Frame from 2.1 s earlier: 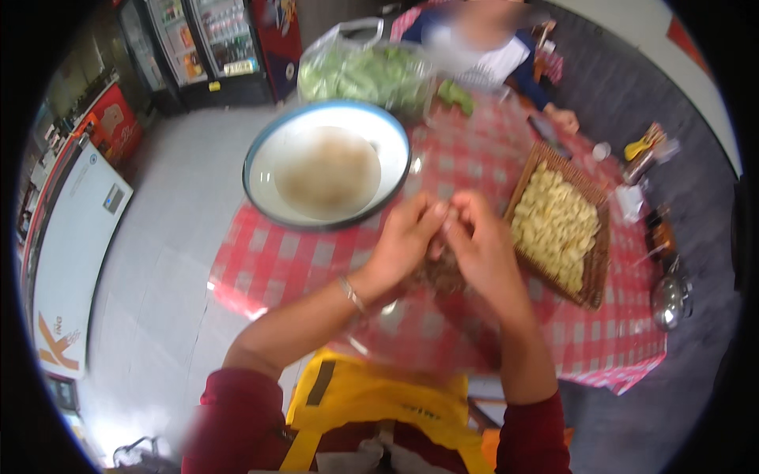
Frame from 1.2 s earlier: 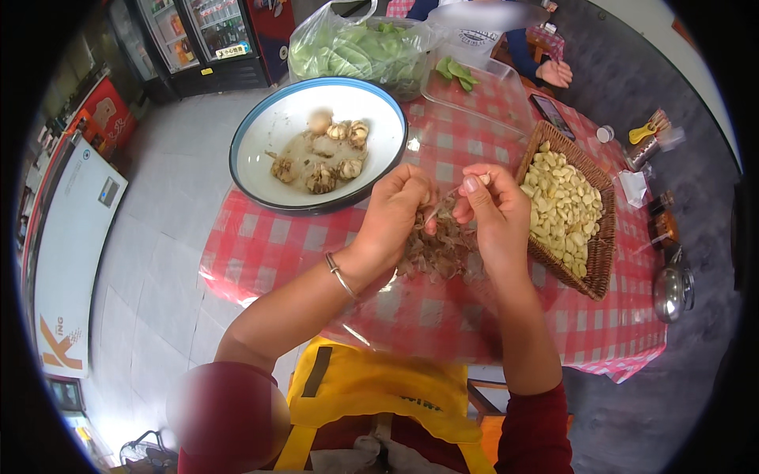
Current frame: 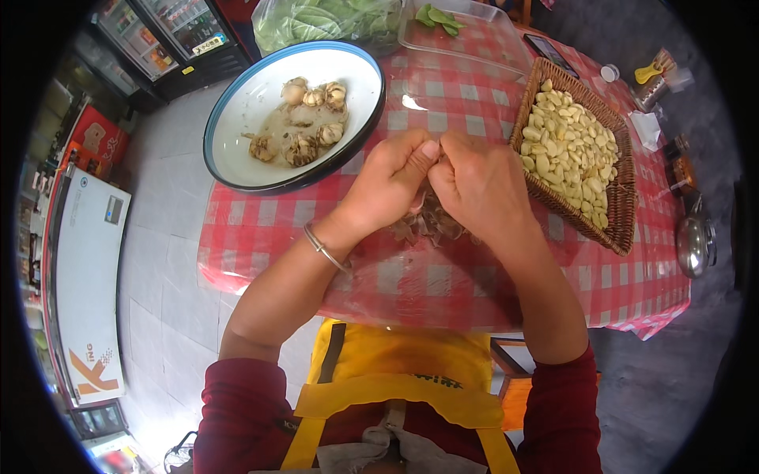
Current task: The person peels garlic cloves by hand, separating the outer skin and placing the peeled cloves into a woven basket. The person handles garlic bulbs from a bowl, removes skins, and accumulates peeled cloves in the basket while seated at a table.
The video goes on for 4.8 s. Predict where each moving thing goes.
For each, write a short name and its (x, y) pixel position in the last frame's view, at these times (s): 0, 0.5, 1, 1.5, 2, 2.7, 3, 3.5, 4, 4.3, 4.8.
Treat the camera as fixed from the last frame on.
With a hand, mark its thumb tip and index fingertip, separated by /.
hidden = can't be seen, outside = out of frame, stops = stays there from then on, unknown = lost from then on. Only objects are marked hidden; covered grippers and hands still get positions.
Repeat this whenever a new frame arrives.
garlic clove: hidden (434, 138) (430, 126) (400, 108) (393, 103) (444, 144) (452, 152) (442, 140) (428, 144) (418, 135) (437, 147)
left hand: (437, 145)/(434, 169) (423, 126)/(430, 161) (418, 120)/(431, 144) (402, 111)/(410, 129) (385, 106)/(403, 123) (439, 141)/(439, 159) (444, 149)/(449, 170) (435, 136)/(444, 146) (420, 125)/(436, 134) (409, 117)/(422, 124) (432, 134)/(430, 136)
right hand: (439, 159)/(454, 162) (449, 148)/(450, 158) (432, 150)/(434, 155) (435, 168)/(443, 174) (455, 166)/(469, 166) (456, 151)/(452, 153) (461, 155)/(466, 161) (451, 146)/(458, 153) (441, 156)/(448, 163) (458, 149)/(460, 163) (444, 157)/(449, 160)

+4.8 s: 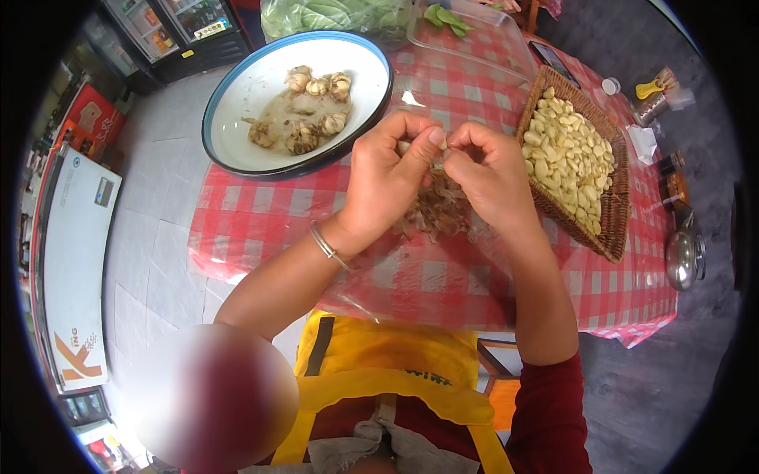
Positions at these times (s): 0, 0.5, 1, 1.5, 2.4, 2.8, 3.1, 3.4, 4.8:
garlic clove: (441, 145) (436, 145) (440, 149) (421, 129) (430, 147) (445, 146) (558, 111) hidden hidden
garlic clove: hidden hidden hidden hidden hidden hidden hidden (412, 162) (433, 144)
left hand: (438, 131)/(435, 133) (427, 120)/(432, 134) (438, 129)/(443, 138) (405, 102)/(428, 135) (416, 114)/(434, 153) (426, 122)/(435, 164) (411, 109)/(428, 154) (376, 96)/(438, 136) (414, 120)/(420, 128)
right hand: (448, 155)/(451, 159) (445, 158)/(448, 166) (445, 149)/(449, 161) (461, 153)/(462, 167) (425, 162)/(437, 145) (446, 151)/(447, 141) (556, 119)/(558, 105) (528, 118)/(527, 103) (439, 139)/(452, 135)

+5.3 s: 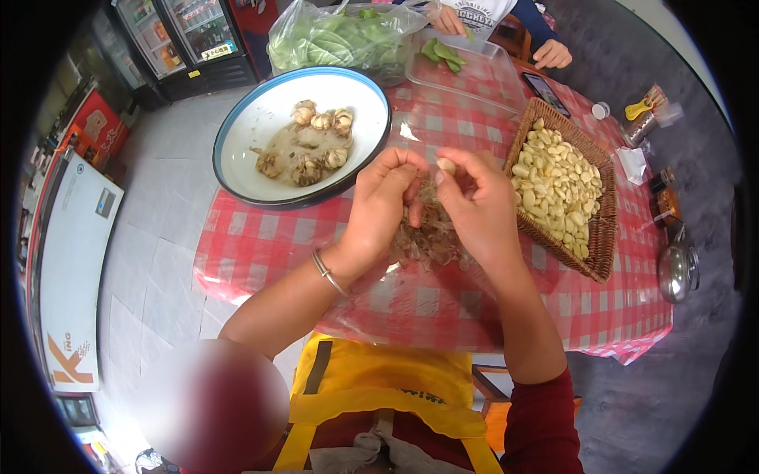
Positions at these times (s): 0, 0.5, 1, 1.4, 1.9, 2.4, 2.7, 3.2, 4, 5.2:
garlic clove: (446, 165) (442, 168) (438, 172) (435, 175) (434, 168) (438, 179) (439, 175) (441, 168) (434, 169) (428, 160)
left hand: (411, 164)/(422, 169) (429, 169)/(428, 175) (426, 177)/(423, 187) (427, 167)/(427, 181) (426, 162)/(428, 172) (432, 171)/(433, 180) (435, 169)/(440, 175) (434, 167)/(442, 178) (438, 177)/(427, 175) (434, 169)/(435, 172)
right hand: (443, 176)/(443, 155) (440, 184)/(443, 176) (430, 192)/(439, 187) (443, 185)/(446, 187) (442, 171)/(437, 180) (442, 178)/(446, 188) (445, 175)/(450, 188) (447, 174)/(450, 182) (445, 174)/(446, 172) (464, 173)/(465, 177)

